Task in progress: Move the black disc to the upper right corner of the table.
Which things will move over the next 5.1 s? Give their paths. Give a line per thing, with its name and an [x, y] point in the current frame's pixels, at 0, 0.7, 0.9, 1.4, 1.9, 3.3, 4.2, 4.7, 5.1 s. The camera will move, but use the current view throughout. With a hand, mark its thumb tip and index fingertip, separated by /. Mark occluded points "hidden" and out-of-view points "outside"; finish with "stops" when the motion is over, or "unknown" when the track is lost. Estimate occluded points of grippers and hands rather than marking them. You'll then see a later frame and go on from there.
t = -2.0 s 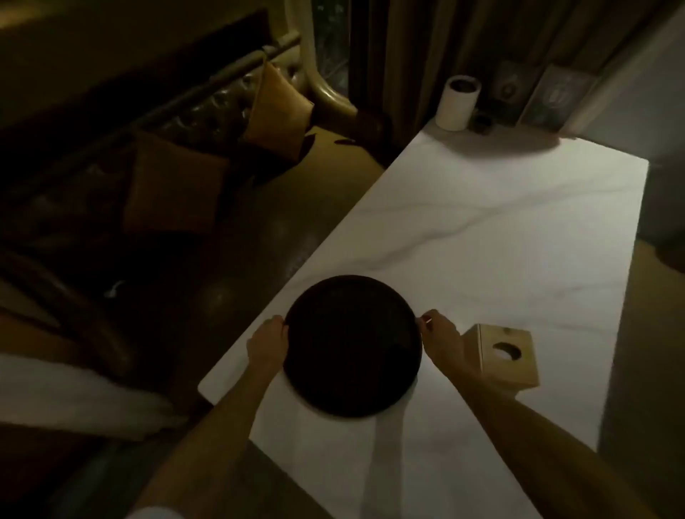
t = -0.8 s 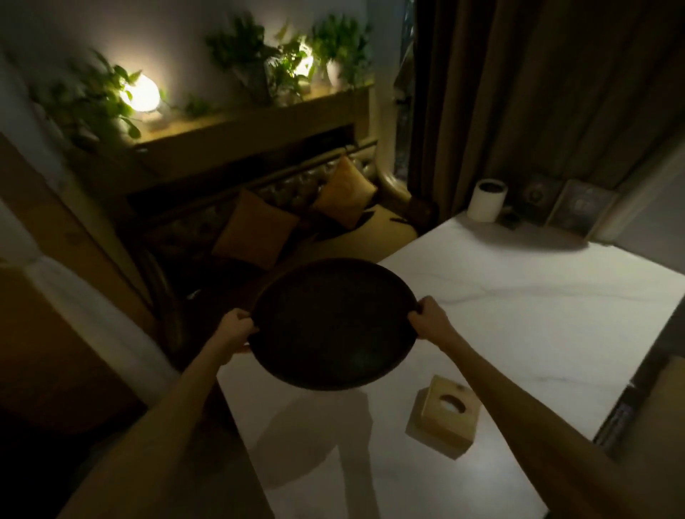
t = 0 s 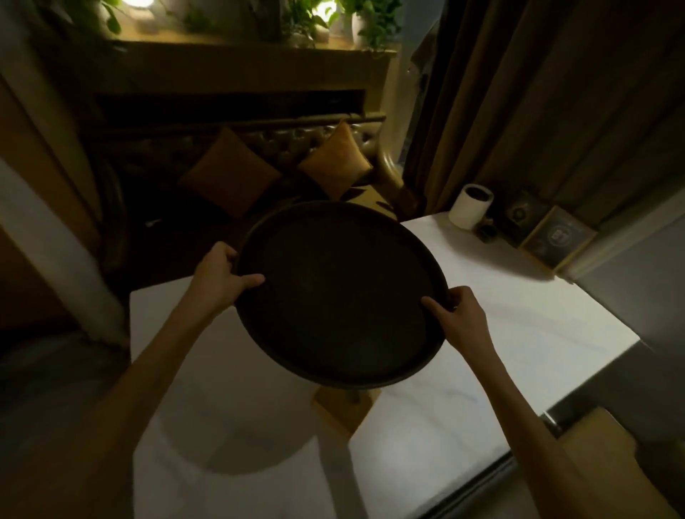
round black tray: [341, 293] [491, 295] [515, 297] [521, 285] [504, 285] stops
left hand: [263, 277]/[243, 259] [441, 265]/[426, 253] [469, 269]/[452, 261] [496, 268]/[475, 257] [481, 271]/[465, 263] [500, 289]/[488, 272] [500, 289]/[488, 272] [498, 291]/[485, 273] [482, 264]/[467, 266]
right hand: [424, 297]/[442, 299] [581, 303]/[594, 309] [597, 301]/[612, 305] [572, 285]/[586, 289] [548, 285]/[559, 289] [529, 298]/[541, 292] [526, 302]/[539, 291] [528, 301]/[539, 291] [531, 277]/[533, 274]

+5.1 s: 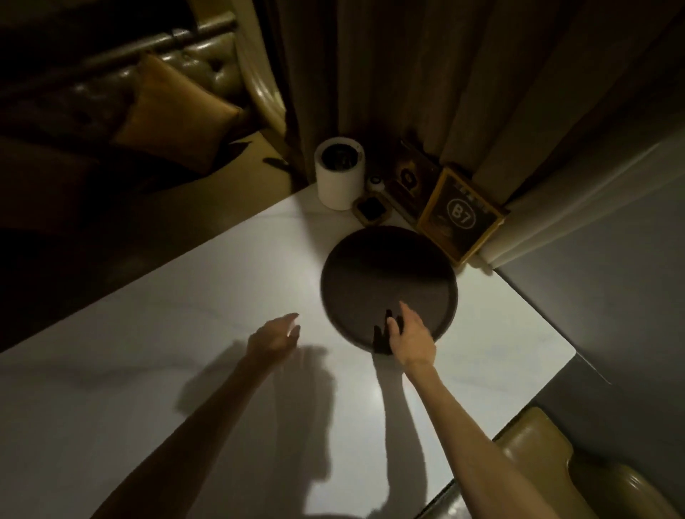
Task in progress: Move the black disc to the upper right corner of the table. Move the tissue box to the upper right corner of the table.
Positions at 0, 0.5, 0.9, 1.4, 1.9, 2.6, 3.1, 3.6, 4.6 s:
wooden tissue box: hidden outside outside outside outside [322, 437] [462, 399] [497, 322] [500, 304]
left hand: [299, 325]/[295, 314] outside outside outside outside [308, 468]/[279, 450] [469, 401]/[441, 374] [509, 314]/[483, 295] [493, 328]/[494, 304]
right hand: [392, 318]/[403, 303] outside outside outside outside [329, 455]/[341, 422] [484, 416]/[504, 408] [523, 325]/[527, 322] [512, 329]/[534, 306]

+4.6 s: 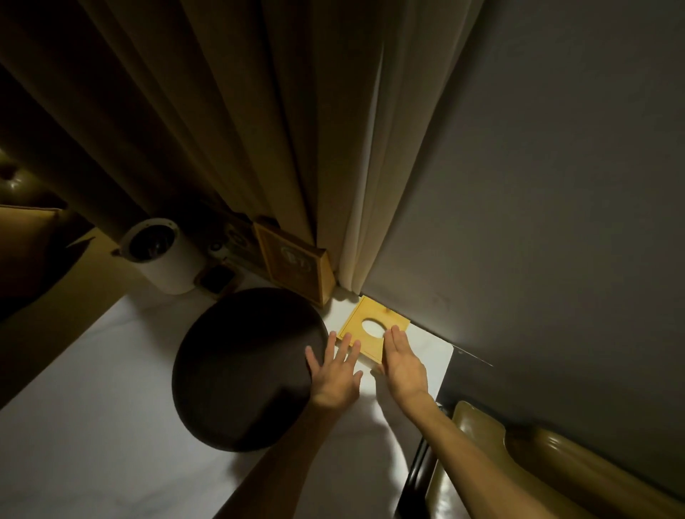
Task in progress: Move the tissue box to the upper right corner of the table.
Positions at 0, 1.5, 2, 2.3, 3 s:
wooden tissue box: [374, 329] [374, 314] stops
left hand: [361, 368]/[357, 339] [365, 364]/[365, 333] [358, 352]/[367, 324] [356, 354]/[366, 324] [364, 345]/[362, 340]
right hand: [378, 361]/[391, 327] [390, 352]/[394, 314] [396, 351]/[394, 317] [402, 347]/[392, 315] [402, 345]/[393, 319]

